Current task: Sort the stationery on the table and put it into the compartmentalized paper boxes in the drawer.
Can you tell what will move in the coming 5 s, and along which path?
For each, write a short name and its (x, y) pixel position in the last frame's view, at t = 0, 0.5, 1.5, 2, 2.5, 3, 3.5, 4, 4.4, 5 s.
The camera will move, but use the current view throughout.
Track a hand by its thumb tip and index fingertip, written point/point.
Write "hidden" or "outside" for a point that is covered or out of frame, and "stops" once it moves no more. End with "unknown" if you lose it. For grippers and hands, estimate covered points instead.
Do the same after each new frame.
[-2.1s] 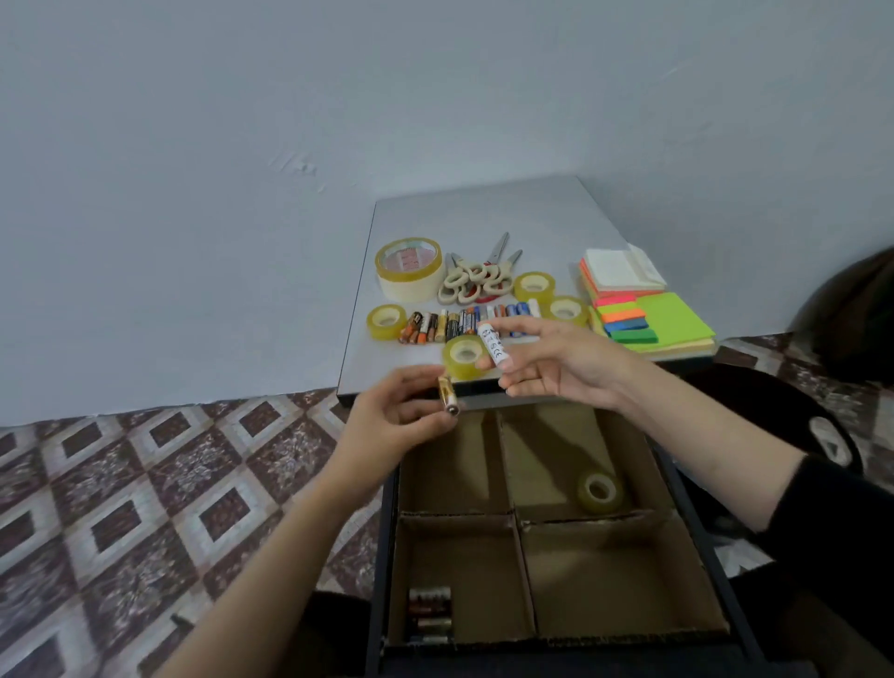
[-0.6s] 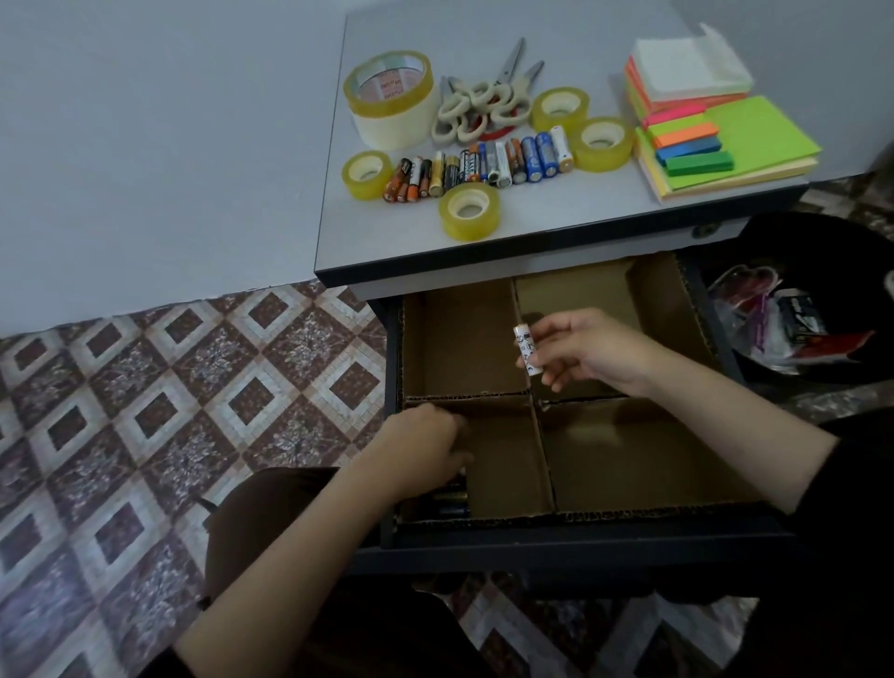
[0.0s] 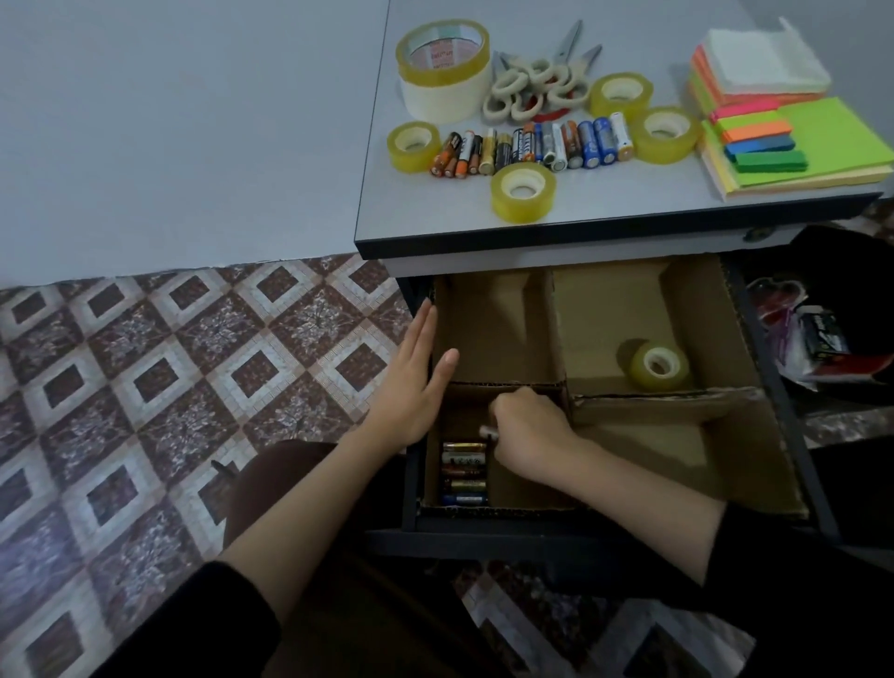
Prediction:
white battery with dark lettering: (487, 432) (466, 429) stops
slim white and orange battery: (465, 154) (465, 154) (465, 154) (465, 154) (465, 154) (465, 154) (465, 154) (448, 122) (446, 145) (460, 146)
grey and white battery pair: (555, 145) (555, 145) (555, 145) (555, 145) (555, 145) (555, 145) (555, 145) (571, 131) (565, 139) (567, 150)
left hand: (458, 348)/(436, 302) (449, 344)/(435, 300) (451, 342)/(435, 301) (455, 345)/(438, 310) (460, 269)/(464, 260) (463, 176)/(479, 104) (472, 165)/(487, 97) (459, 143)/(459, 64) (454, 165)/(457, 90) (469, 168)/(469, 98)
right hand: (494, 433)/(493, 433) (483, 445)/(474, 428) (475, 450)/(458, 420) (489, 422)/(490, 432) (601, 251)/(605, 256) (560, 145)/(553, 103) (544, 169)/(543, 121) (566, 150)/(559, 91) (554, 158)/(555, 107) (561, 162)/(557, 112)

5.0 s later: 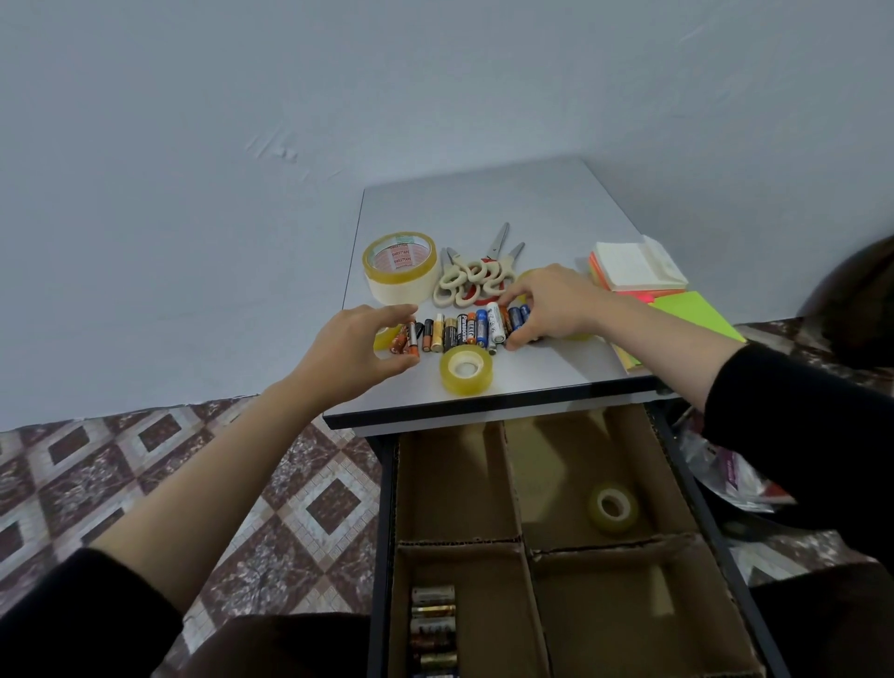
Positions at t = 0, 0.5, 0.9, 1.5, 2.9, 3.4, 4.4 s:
slim white and orange battery: (412, 334) (412, 369) (430, 565) hidden hidden (436, 580) (436, 580)
orange-brown battery: hidden (523, 306) (509, 478) (500, 498) (435, 579) (432, 569) (431, 570)
left hand: (420, 352)/(418, 298) (417, 386)/(424, 357) (439, 589)/(444, 553) (434, 569)/(439, 580) (394, 495)/(390, 455) stops
right hand: (496, 340)/(491, 299) (531, 343)/(511, 286) (512, 496)/(493, 454) (502, 518)/(494, 502) (454, 575)/(451, 563) (442, 555)/(451, 577) (463, 595)/(446, 586)

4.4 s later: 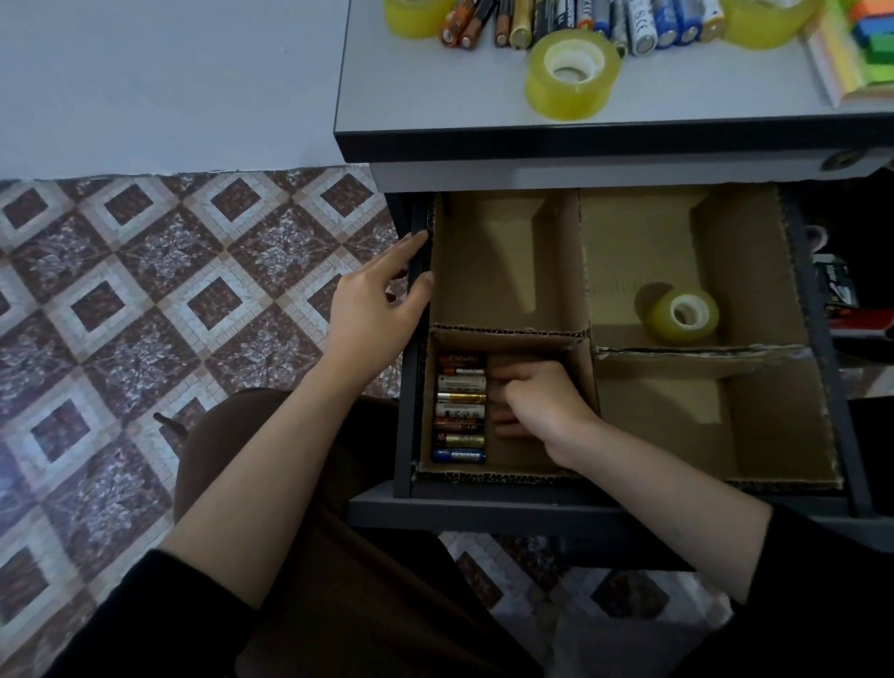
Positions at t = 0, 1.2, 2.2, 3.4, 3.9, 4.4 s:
pair of black and orange batteries: (468, 22) (468, 22) (468, 22) outside outside (524, 364)
white battery with yellow end: (711, 17) (711, 17) (711, 17) outside outside (654, 296)
left hand: (425, 268)/(421, 223) (438, 264)/(439, 219) (451, 27)/outside (498, 2)/outside (541, 54)/outside (535, 395)/(549, 325)
right hand: (497, 387)/(477, 377) (604, 275)/(589, 274) (695, 36)/outside (692, 18)/outside (744, 20)/outside (647, 335)/(623, 267)

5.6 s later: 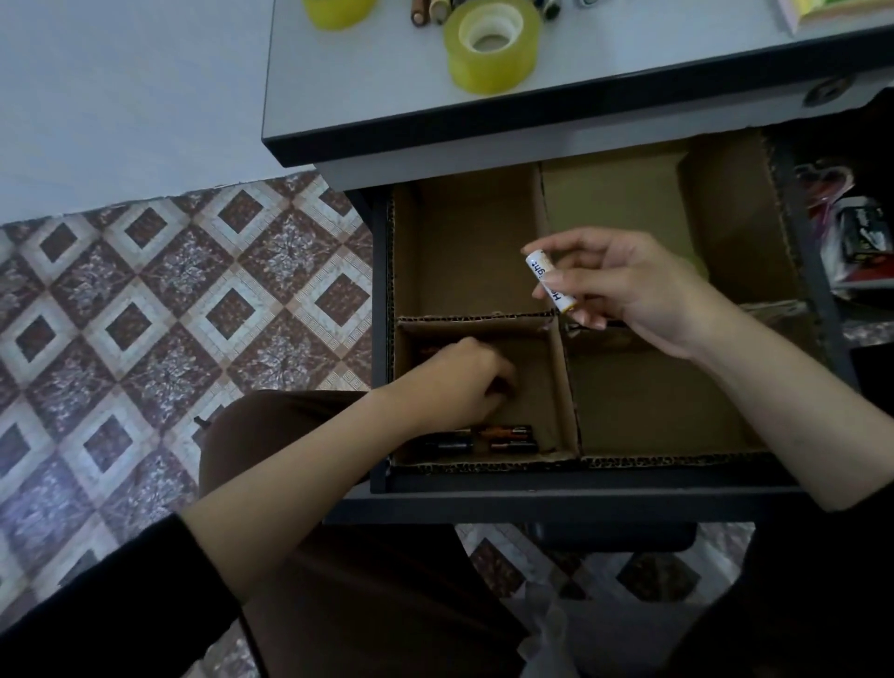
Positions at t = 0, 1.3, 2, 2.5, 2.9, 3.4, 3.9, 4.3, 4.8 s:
white battery with yellow end: (550, 281) (550, 279) (550, 281) (516, 410) (492, 419) (484, 416) stops
left hand: (503, 391)/(518, 380) (497, 405)/(525, 405) (504, 435)/(512, 417) (412, 288)/(395, 236) (407, 293)/(381, 233) stops
right hand: (540, 282)/(522, 253) (543, 282)/(525, 252) (542, 283)/(524, 250) (508, 428)/(504, 420) (494, 408)/(491, 415) (480, 407)/(493, 412) (482, 411)/(491, 405) (491, 404)/(485, 411) (479, 415)/(467, 406)

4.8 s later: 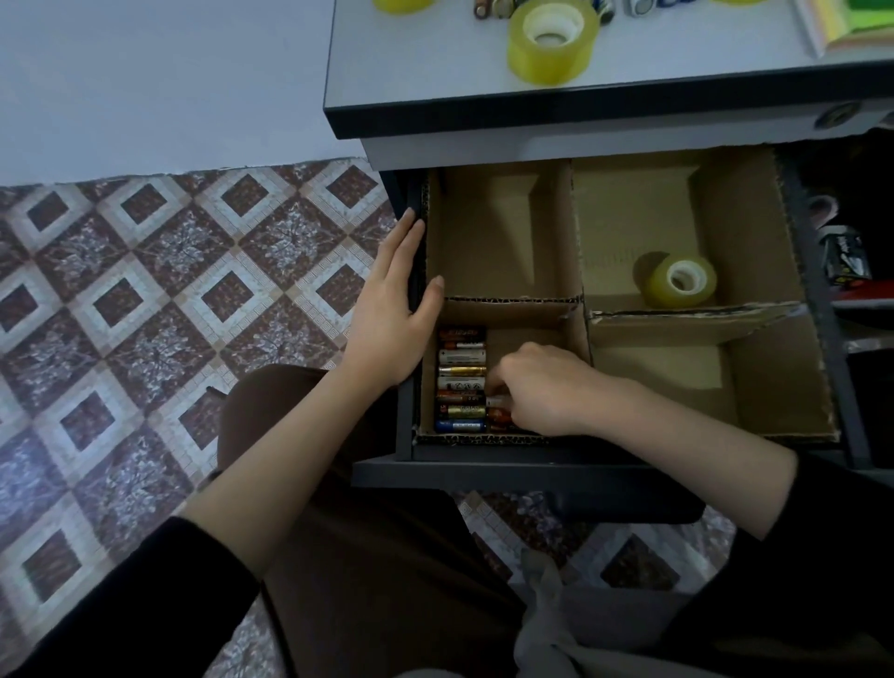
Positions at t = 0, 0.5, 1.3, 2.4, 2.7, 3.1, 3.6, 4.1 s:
gold and black battery pair: (493, 7) (493, 7) (493, 7) outside outside outside outside (491, 36)
grey and white battery pair: (627, 8) (627, 8) (627, 8) outside outside outside outside outside
left hand: (438, 272)/(421, 213) (441, 273)/(424, 223) outside (507, 20)/outside (505, 15)/outside (510, 7)/outside (487, 5)/outside (498, 96)/outside
right hand: (498, 396)/(483, 389) (532, 319)/(531, 330) outside (624, 16)/outside (614, 17)/outside (586, 16)/outside (578, 16)/outside (630, 31)/outside

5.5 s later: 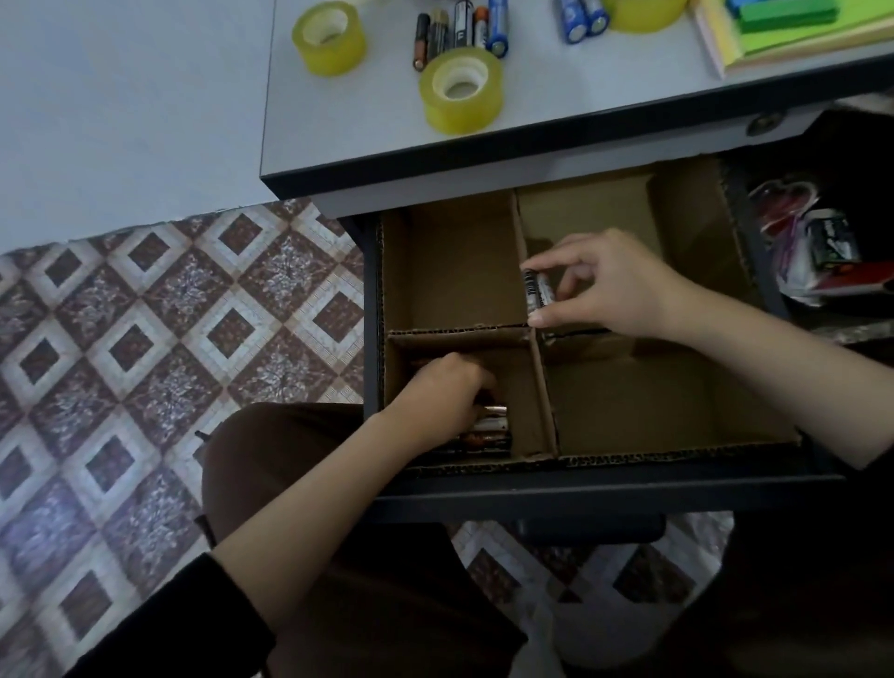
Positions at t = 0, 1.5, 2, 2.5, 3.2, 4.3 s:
grey and white battery pair: (538, 291) (469, 392) (464, 398) (465, 395) (475, 412) hidden
left hand: (483, 400)/(500, 391) (392, 294)/(398, 266) (393, 295)/(398, 265) (392, 294)/(397, 268) (385, 297)/(383, 265) (424, 82)/outside
right hand: (524, 319)/(514, 257) (489, 385)/(488, 400) (485, 404)/(473, 406) (460, 413)/(444, 381) (523, 318)/(521, 312) (581, 13)/outside

